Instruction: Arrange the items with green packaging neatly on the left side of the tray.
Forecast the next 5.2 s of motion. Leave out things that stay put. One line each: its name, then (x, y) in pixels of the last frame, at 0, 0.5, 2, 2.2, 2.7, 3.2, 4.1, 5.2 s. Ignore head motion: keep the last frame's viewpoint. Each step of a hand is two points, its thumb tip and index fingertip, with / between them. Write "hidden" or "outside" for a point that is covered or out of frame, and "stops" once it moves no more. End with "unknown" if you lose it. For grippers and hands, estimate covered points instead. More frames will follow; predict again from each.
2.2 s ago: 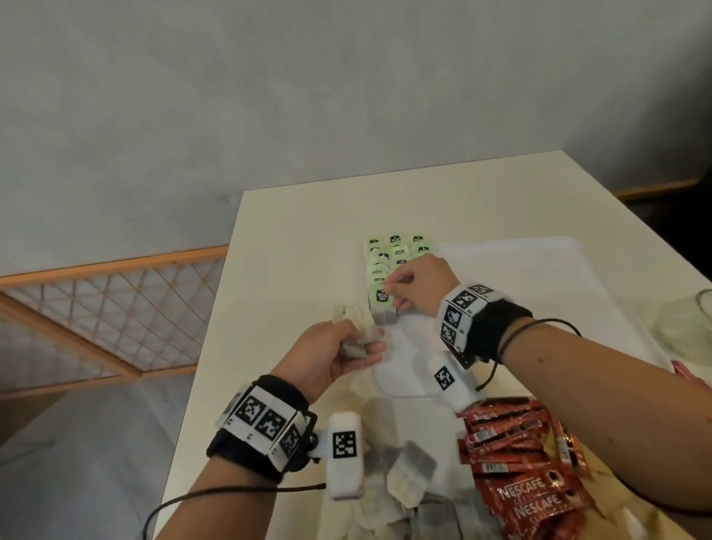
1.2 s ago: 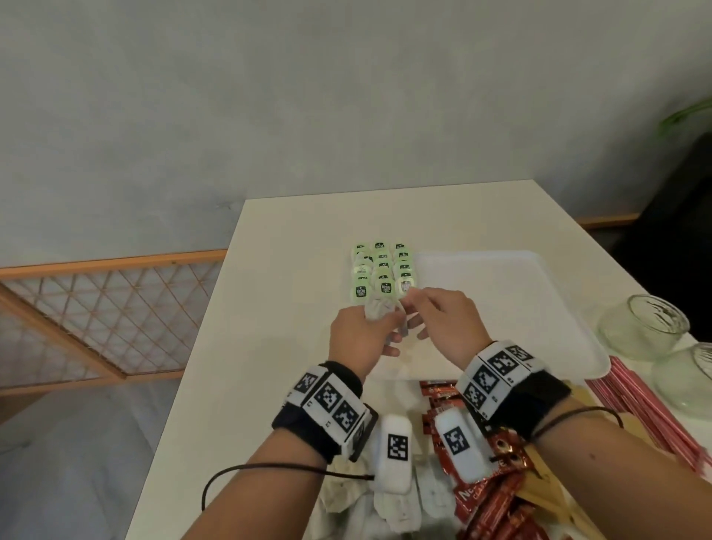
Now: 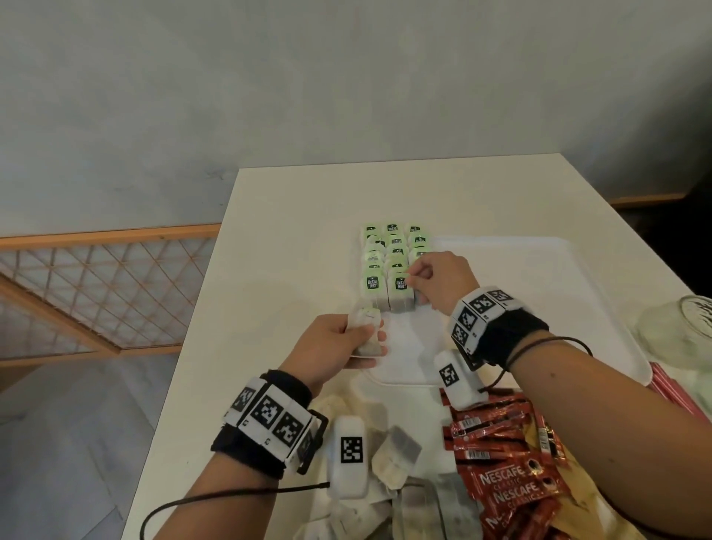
tea bag with green tag: hidden (403, 324) (439, 306) (428, 292) stops
tea bag with green tag: (366, 332) (392, 329) (381, 317) (371, 308) (385, 311) (413, 301) (381, 317) (374, 299)
left hand: (371, 324)/(383, 327) (416, 329)/(420, 328) (379, 301)/(397, 309) (368, 295)/(386, 300) (390, 305)/(393, 310) (430, 303)/(417, 291) (344, 307)/(351, 312) (358, 438)/(338, 390)
right hand: (408, 279)/(408, 277) (418, 315)/(418, 319) (441, 291)/(440, 293) (430, 279)/(432, 278) (430, 272)/(434, 266) (421, 291)/(437, 297) (388, 304)/(387, 302) (402, 472)/(384, 464)

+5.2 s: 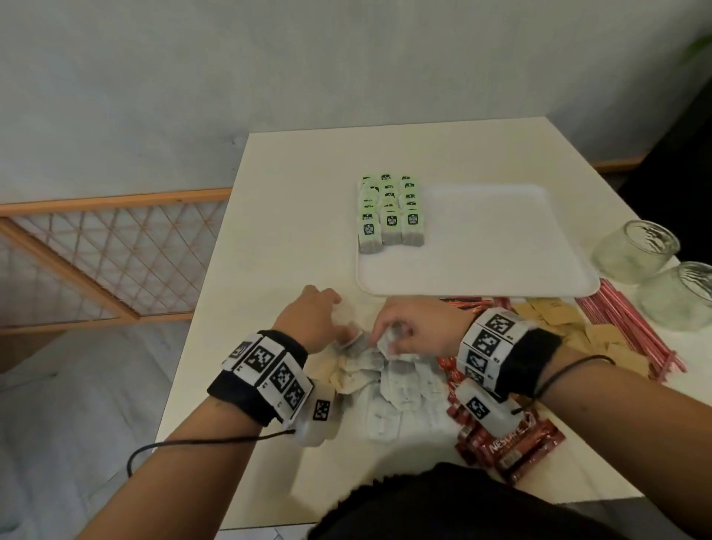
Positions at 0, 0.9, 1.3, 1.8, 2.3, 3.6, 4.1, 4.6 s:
tea bag with green tag: (389, 341) (407, 301) (410, 263) (403, 255) (408, 251) (391, 233) stops
tea bag with green tag: hidden hidden (392, 261) (384, 248) (360, 241) (426, 250) (419, 252) (421, 239)
tea bag with green tag: (347, 337) (363, 295) (383, 259) (381, 247) (357, 239) (399, 240) (404, 240) (362, 235)
left hand: (352, 331)/(337, 300) (381, 304)/(360, 305) (398, 262)/(394, 261) (400, 255)/(407, 251) (369, 244)/(373, 247) (400, 243)/(404, 254) (410, 242)/(413, 251) (357, 230)/(366, 237)
right hand: (386, 349)/(372, 344) (405, 294)/(411, 292) (411, 260)/(423, 262) (412, 246)/(411, 241) (413, 236)/(413, 237) (424, 231)/(438, 239) (427, 230)/(425, 230) (427, 227)/(429, 229)

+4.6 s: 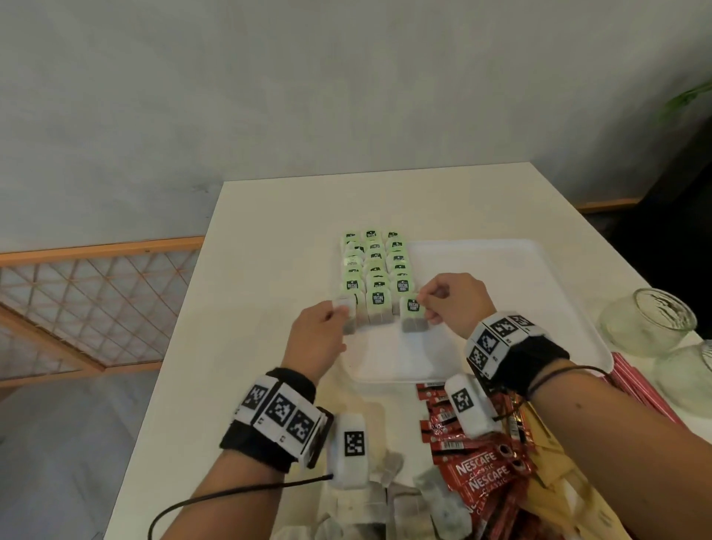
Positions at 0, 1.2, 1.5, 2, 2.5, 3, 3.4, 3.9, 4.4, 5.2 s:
tea bag with green tag: (413, 312) hidden hidden hidden hidden (404, 299) stops
tea bag with green tag: (346, 313) (373, 310) (377, 327) (360, 323) (356, 317) (354, 311) stops
tea bag with green tag: hidden hidden hidden hidden hidden hidden (451, 509) (439, 464) (457, 366) (423, 352)
tea bag with green tag: hidden hidden hidden hidden hidden hidden (417, 492) (402, 419) (395, 375) (388, 338)
tea bag with green tag: hidden hidden hidden hidden hidden hidden hidden (393, 428) (401, 387) (385, 340)
left hand: (341, 306)/(351, 312) (394, 324)/(387, 314) (363, 321)/(370, 325) (317, 306)/(327, 302) (342, 329)/(341, 322) outside/(418, 479) (411, 517)/(393, 489) (407, 438)/(387, 422) (412, 376)/(416, 377) (411, 345)/(409, 345)
right hand: (420, 297)/(421, 300) (377, 306)/(391, 312) (374, 309)/(374, 307) (364, 310)/(365, 310) (364, 323)/(365, 308) (440, 526)/(419, 466) (441, 516)/(440, 484) (439, 455)/(449, 438) (433, 359)/(447, 361) (424, 330)/(423, 336)

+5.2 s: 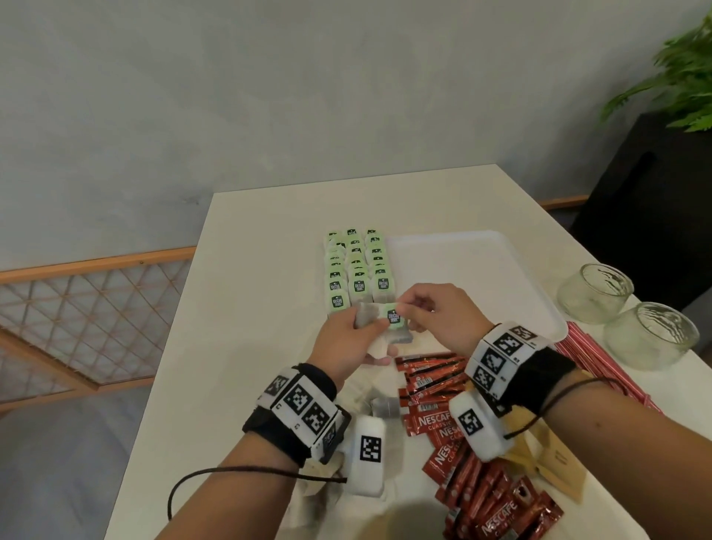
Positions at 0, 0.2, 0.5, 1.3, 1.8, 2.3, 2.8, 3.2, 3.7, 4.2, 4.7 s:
tea bag with green tag: (395, 323) (390, 331) (369, 312) (360, 298) stops
tea bag with green tag: (366, 316) (349, 315) (331, 309) (358, 309) (407, 329) (386, 300) (384, 293) stops
tea bag with green tag: (364, 318) (336, 312) (318, 305) (342, 302) (334, 317) (327, 332) (344, 307) (364, 313) (360, 308) (340, 316) (337, 311)
left hand: (386, 320)/(385, 322) (352, 314)/(356, 313) (331, 307)/(336, 312) (361, 303)/(363, 310) (329, 334)/(347, 322) (321, 316)/(330, 312) (333, 306)/(344, 297) (361, 294)/(368, 300) (347, 319)/(343, 313) (313, 314)/(312, 310) (334, 370)/(333, 354)
right hand: (397, 307)/(397, 312) (395, 313)/(395, 319) (373, 299)/(374, 300) (371, 310)/(367, 297) (400, 314)/(401, 312) (386, 283)/(383, 284) (369, 306)/(367, 279) (369, 312)/(372, 308) (358, 296)/(358, 294) (342, 308)/(338, 302) (352, 345)/(344, 328)

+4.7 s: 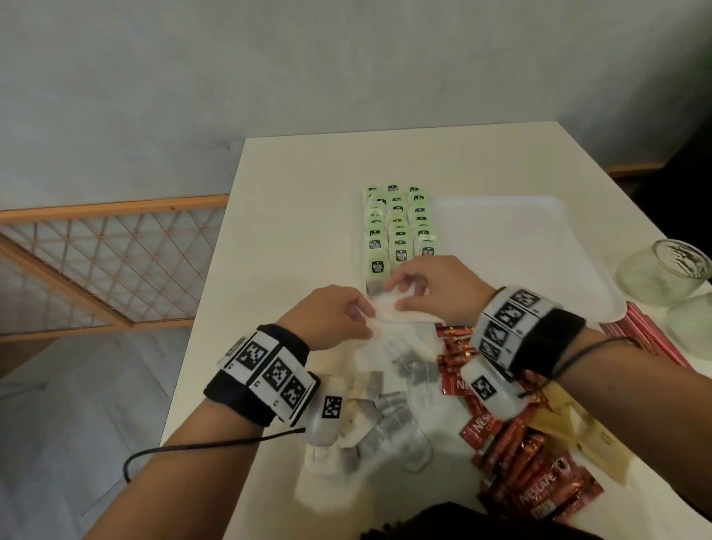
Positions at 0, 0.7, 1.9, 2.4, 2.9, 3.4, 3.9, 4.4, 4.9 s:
tea bag with green tag: hidden (433, 379) (456, 329) (462, 293) (492, 276) (452, 274) (435, 284) (404, 273) hidden
tea bag with green tag: hidden hidden hidden (439, 294) (435, 283) (429, 256) (378, 255) (361, 240) (420, 267)
tea bag with green tag: hidden (376, 379) (419, 311) (431, 293) (419, 276) (415, 261) (361, 253) (344, 242) (400, 254)
left hand: (373, 330)/(372, 314) (374, 369)/(365, 365) (431, 310)/(422, 317) (469, 307)/(465, 293) (440, 286)/(440, 275) (437, 265)/(435, 267) (379, 252)/(378, 253) (354, 251)/(362, 243) (412, 260)/(414, 256)
right hand: (394, 307)/(386, 288) (437, 381)/(431, 360) (459, 324)/(456, 309) (459, 299)/(459, 276) (485, 263)/(486, 261) (456, 253)/(449, 250) (435, 269)/(433, 269) (404, 257)/(399, 255) (421, 246)/(419, 247)

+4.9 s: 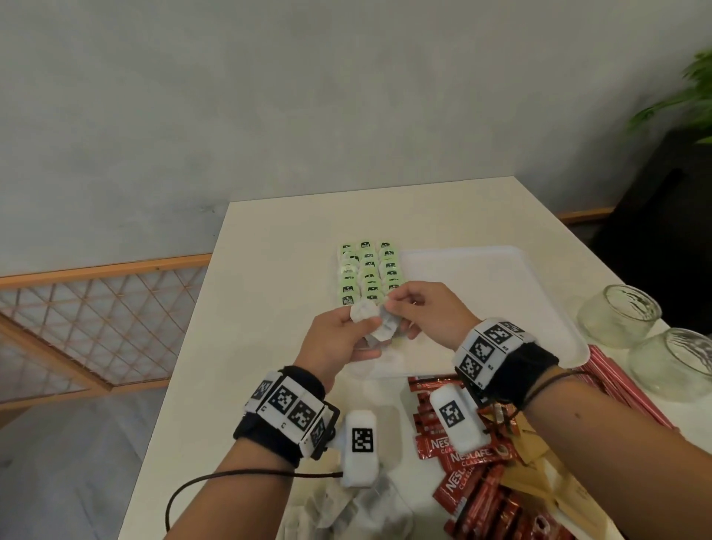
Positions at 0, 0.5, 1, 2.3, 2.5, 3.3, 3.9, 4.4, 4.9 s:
tea bag with green tag: (385, 324) (396, 332) (421, 345) (398, 336) stops
tea bag with green tag: (365, 313) (387, 329) (380, 334) (360, 307) (356, 310) (355, 342) stops
grey-white tea bag: hidden hidden hidden hidden hidden hidden (365, 481) (404, 456) (437, 343)
grey-white tea bag: hidden hidden hidden hidden hidden hidden (335, 483) (361, 457) (393, 398)
left hand: (378, 317)/(381, 313) (400, 309)/(397, 320) (376, 316)/(386, 327) (381, 309)/(362, 306) (373, 311)/(367, 306) (327, 349)/(325, 346) (336, 506)/(348, 442) (368, 468)/(360, 439) (410, 384)/(409, 375)
right hand: (387, 303)/(385, 304) (408, 340)/(411, 331) (421, 323)/(418, 328) (368, 299)/(381, 303) (360, 298)/(372, 307) (360, 320)/(359, 328) (363, 512)/(343, 452) (401, 464)/(389, 436) (422, 351)/(426, 341)

